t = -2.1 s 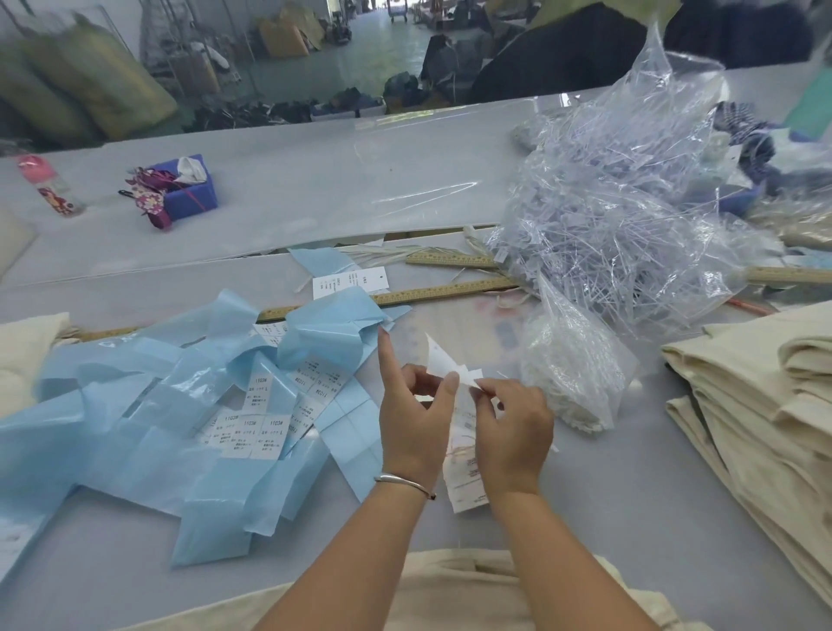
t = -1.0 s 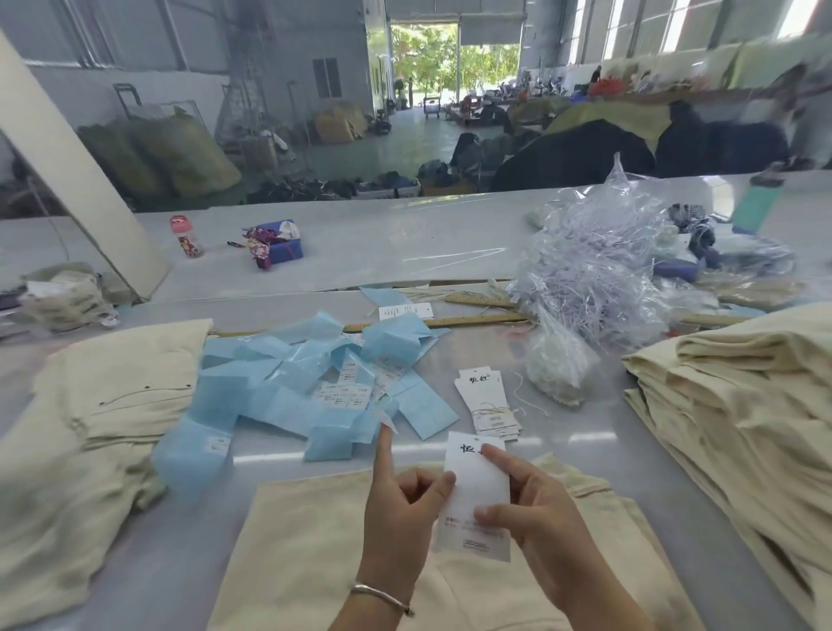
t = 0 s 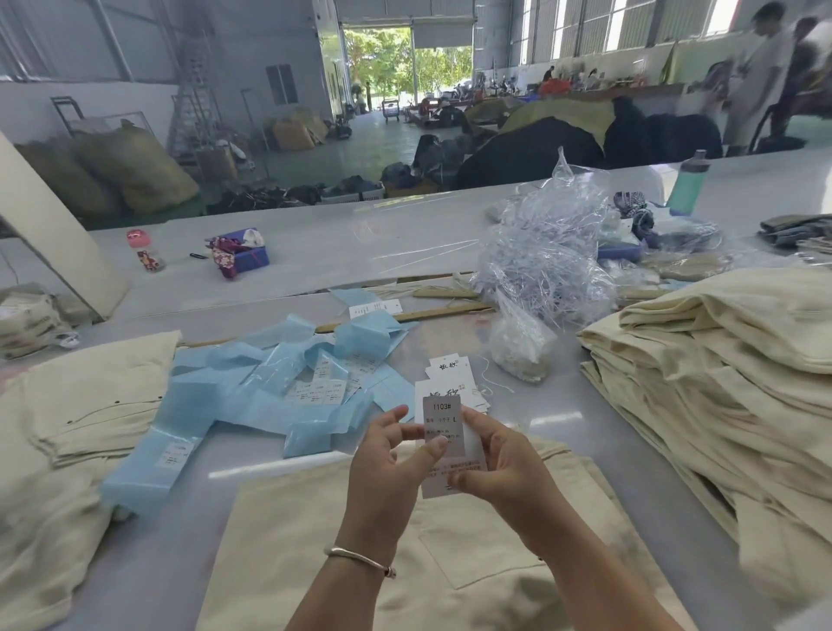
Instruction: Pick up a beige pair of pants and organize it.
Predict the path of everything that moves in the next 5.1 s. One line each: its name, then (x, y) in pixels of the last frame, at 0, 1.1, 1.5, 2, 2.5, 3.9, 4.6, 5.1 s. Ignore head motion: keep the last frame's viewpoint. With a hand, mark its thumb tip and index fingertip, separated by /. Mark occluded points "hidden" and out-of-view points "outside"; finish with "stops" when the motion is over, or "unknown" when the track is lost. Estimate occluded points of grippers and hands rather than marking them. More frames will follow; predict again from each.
white hang tag: (455, 455) (446, 392) (452, 452) (473, 471) (484, 462) (445, 468) (444, 485) (474, 549)
small white size sticker: (443, 424) (435, 419) (448, 415) (470, 468) (481, 456) (441, 478) (441, 486) (470, 544)
thin white tag string: hidden hidden hidden hidden hidden (488, 384) (479, 362) (463, 458)
left hand: (442, 437)/(436, 431) (456, 434)/(395, 377) (452, 445)/(416, 398) (480, 511)/(469, 470) (495, 456)/(488, 455) (433, 444)/(443, 457) (427, 456)/(427, 444) (460, 483)/(466, 468)
right hand: (454, 482)/(434, 412) (434, 464)/(437, 396) (442, 444)/(437, 403) (466, 437)/(476, 409) (482, 431)/(488, 419) (487, 390)/(491, 397) (485, 369)/(482, 358) (463, 463)/(462, 441)

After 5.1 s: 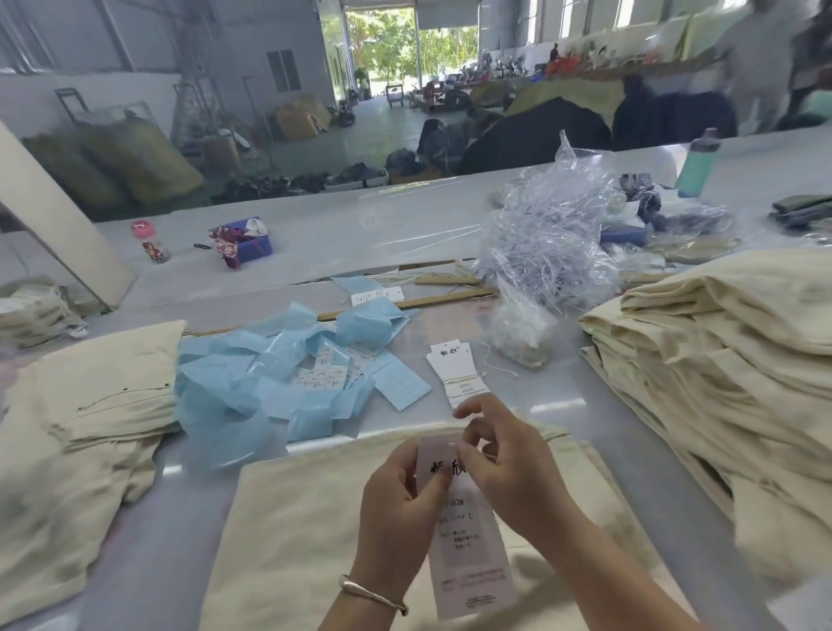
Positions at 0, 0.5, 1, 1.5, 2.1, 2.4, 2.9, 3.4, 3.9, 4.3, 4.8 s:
white hang tag: (465, 527) (456, 488) (472, 495) (549, 528) (615, 436) (646, 392) stops
thin white tag string: (456, 440) (446, 449) (464, 454) (545, 422) (559, 427) (554, 444) (544, 424) (547, 427) (558, 426) stops
left hand: (452, 464)/(458, 450) (409, 440)/(446, 445) (446, 457)/(447, 462) (524, 432)/(526, 429) (546, 432)/(543, 421) (547, 434)/(542, 435) (532, 425)/(539, 422) (539, 425)/(543, 423) (525, 404)/(527, 407) (543, 415)/(544, 416) (551, 421)/(552, 421)
right hand: (457, 445)/(455, 423) (455, 453)/(459, 438) (486, 450)/(482, 435) (560, 421)/(561, 429) (571, 420)/(571, 419) (558, 440)/(554, 440) (548, 432)/(548, 436) (547, 441)/(545, 438) (578, 428)/(581, 414) (585, 431)/(577, 424) (583, 428)/(574, 425)

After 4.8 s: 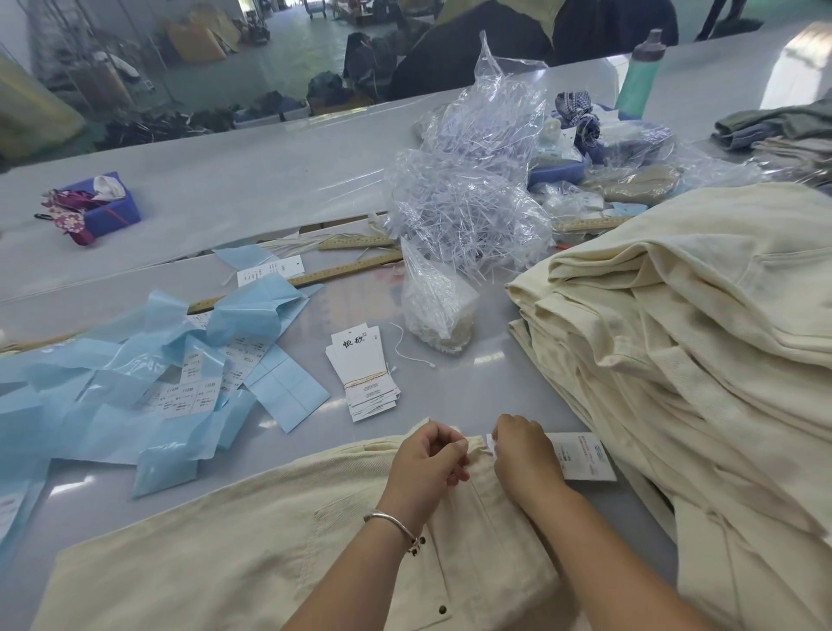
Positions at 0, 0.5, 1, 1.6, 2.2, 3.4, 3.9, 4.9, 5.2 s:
white hang tag: (572, 457) (473, 469) (475, 461) (478, 464) (479, 463) (463, 466) hidden hidden hidden
thin white tag string: (478, 444) (468, 430) (459, 432) (463, 433) (466, 434) (473, 430) (469, 431) (459, 432) (464, 427)
left hand: (461, 444)/(462, 448) (463, 431)/(466, 434) (452, 429)/(457, 436) (459, 430)/(457, 438) (461, 430)/(461, 438) (463, 428)/(463, 436) (462, 431)/(462, 439) (451, 426)/(452, 437) (453, 424)/(456, 435)
right hand: (506, 435)/(497, 430) (475, 432)/(471, 427) (463, 435)/(461, 421) (465, 437)/(463, 429) (466, 437)/(464, 432) (474, 436)/(473, 430) (467, 438)/(470, 433) (458, 435)/(464, 430) (463, 435)/(467, 424)

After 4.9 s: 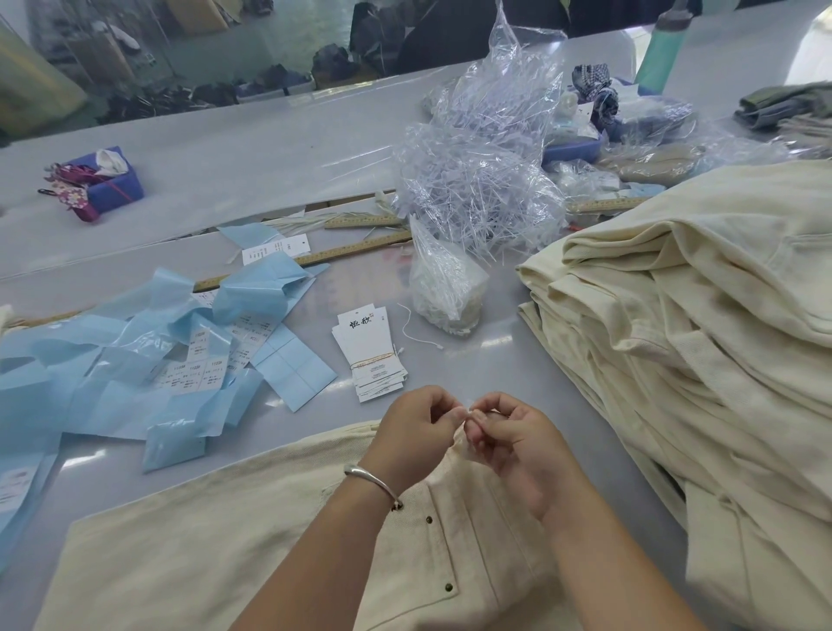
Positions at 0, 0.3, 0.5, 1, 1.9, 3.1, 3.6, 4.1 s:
beige pants: (325, 533) (325, 533) (325, 533) (325, 533) (325, 533) (325, 533) (325, 533) outside
white hang tag: hidden hidden hidden hidden (478, 451) (504, 452) (494, 447) (525, 465)
left hand: (460, 408)/(461, 418) (462, 406)/(465, 417) (460, 401)/(462, 410) (470, 409)/(468, 418) (461, 413)/(460, 424) (461, 418)/(456, 414) (436, 428)/(420, 425) (175, 626)/(181, 620)
right hand: (467, 417)/(473, 412) (473, 417)/(477, 406) (473, 413)/(477, 408) (473, 418)/(476, 413) (469, 417)/(466, 413) (471, 414)/(478, 394) (483, 410)/(496, 415) (327, 531)/(317, 438)

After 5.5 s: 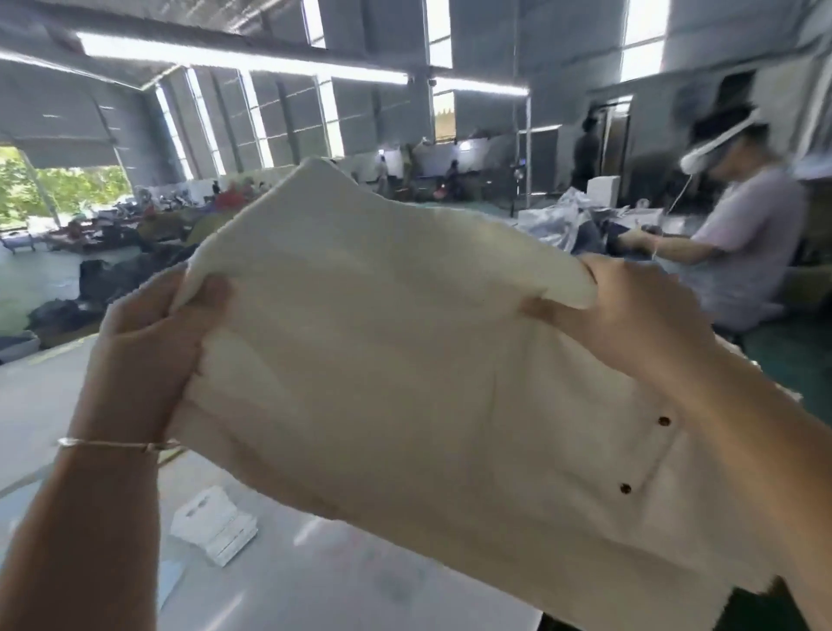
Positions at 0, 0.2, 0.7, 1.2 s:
beige pants: (429, 377) (464, 300) (470, 318) (486, 325)
left hand: (222, 279)/(230, 271) (287, 189)/(281, 183) (405, 315)/(402, 321) (423, 350)/(420, 340)
right hand: (516, 302)/(565, 283) (536, 227)/(587, 218) (469, 309)/(466, 311) (463, 320)/(466, 335)

